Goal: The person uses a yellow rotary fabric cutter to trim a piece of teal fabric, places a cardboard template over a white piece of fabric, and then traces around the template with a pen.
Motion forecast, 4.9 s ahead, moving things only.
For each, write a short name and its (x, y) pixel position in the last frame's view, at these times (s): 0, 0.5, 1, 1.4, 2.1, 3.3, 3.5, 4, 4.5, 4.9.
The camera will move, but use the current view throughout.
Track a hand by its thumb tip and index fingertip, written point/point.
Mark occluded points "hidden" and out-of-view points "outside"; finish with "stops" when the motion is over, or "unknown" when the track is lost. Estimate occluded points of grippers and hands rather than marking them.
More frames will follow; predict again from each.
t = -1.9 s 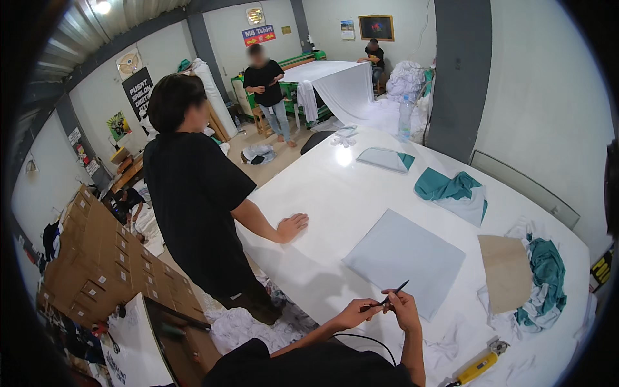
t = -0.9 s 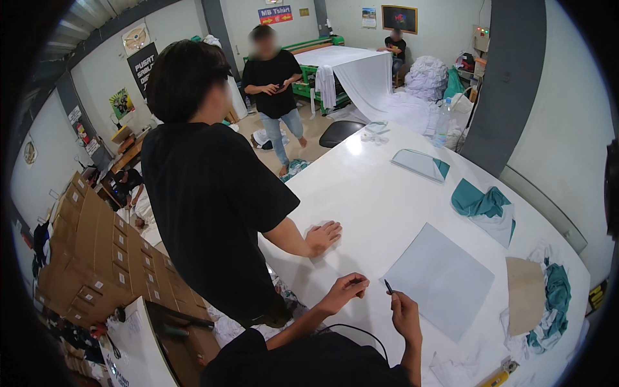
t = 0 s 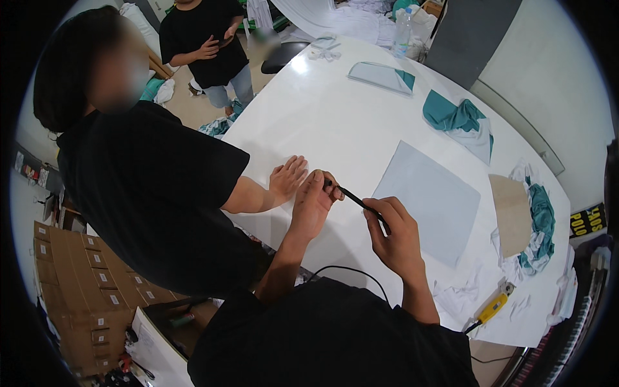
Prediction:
black pen: (363, 204) (359, 221) (363, 226) (365, 223) (371, 225) (372, 221) (372, 218) (366, 220) (369, 198) (370, 167)
left hand: (316, 171)/(327, 185) (342, 203)/(344, 211) (356, 211)/(360, 212) (354, 211)/(361, 206) (367, 216)/(368, 213) (369, 215)/(371, 210) (369, 215)/(370, 210) (367, 215)/(372, 211) (324, 221)/(320, 211) (322, 223)/(318, 214)
right hand: (369, 215)/(368, 204) (364, 230)/(364, 224) (369, 233)/(367, 232) (372, 233)/(367, 234) (376, 234)/(373, 237) (378, 232)/(375, 234) (378, 232)/(374, 234) (369, 237)/(365, 239) (365, 200)/(369, 206) (365, 168)/(371, 172)

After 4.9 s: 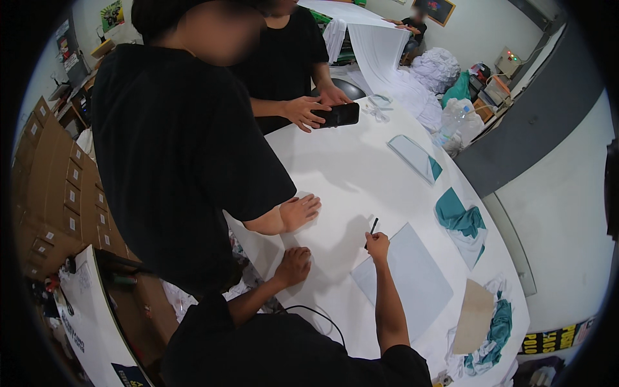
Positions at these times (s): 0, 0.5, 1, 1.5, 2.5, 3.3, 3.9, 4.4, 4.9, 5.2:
black pen: (371, 233) (373, 229) (375, 227) (376, 228) (377, 233) (377, 232) (378, 229) (376, 220) stops
right hand: (367, 232)/(370, 238) (369, 228)/(374, 234) (370, 228)/(375, 233) (372, 228)/(374, 234) (374, 235)/(375, 232) (372, 235)/(374, 233) (370, 231)/(374, 227) (340, 262)/(347, 254) (329, 288)/(333, 286) (356, 296)/(356, 295)

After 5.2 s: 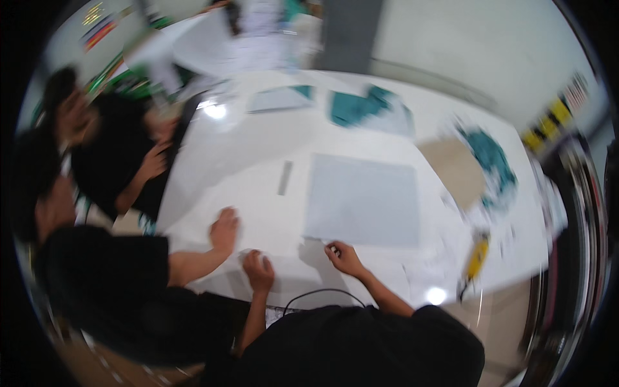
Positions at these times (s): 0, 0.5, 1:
left hand: (265, 260)/(258, 253) (260, 255)/(255, 249) (394, 277)/(392, 265)
right hand: (326, 250)/(327, 248) (465, 258)/(471, 260) (468, 253)/(468, 261)

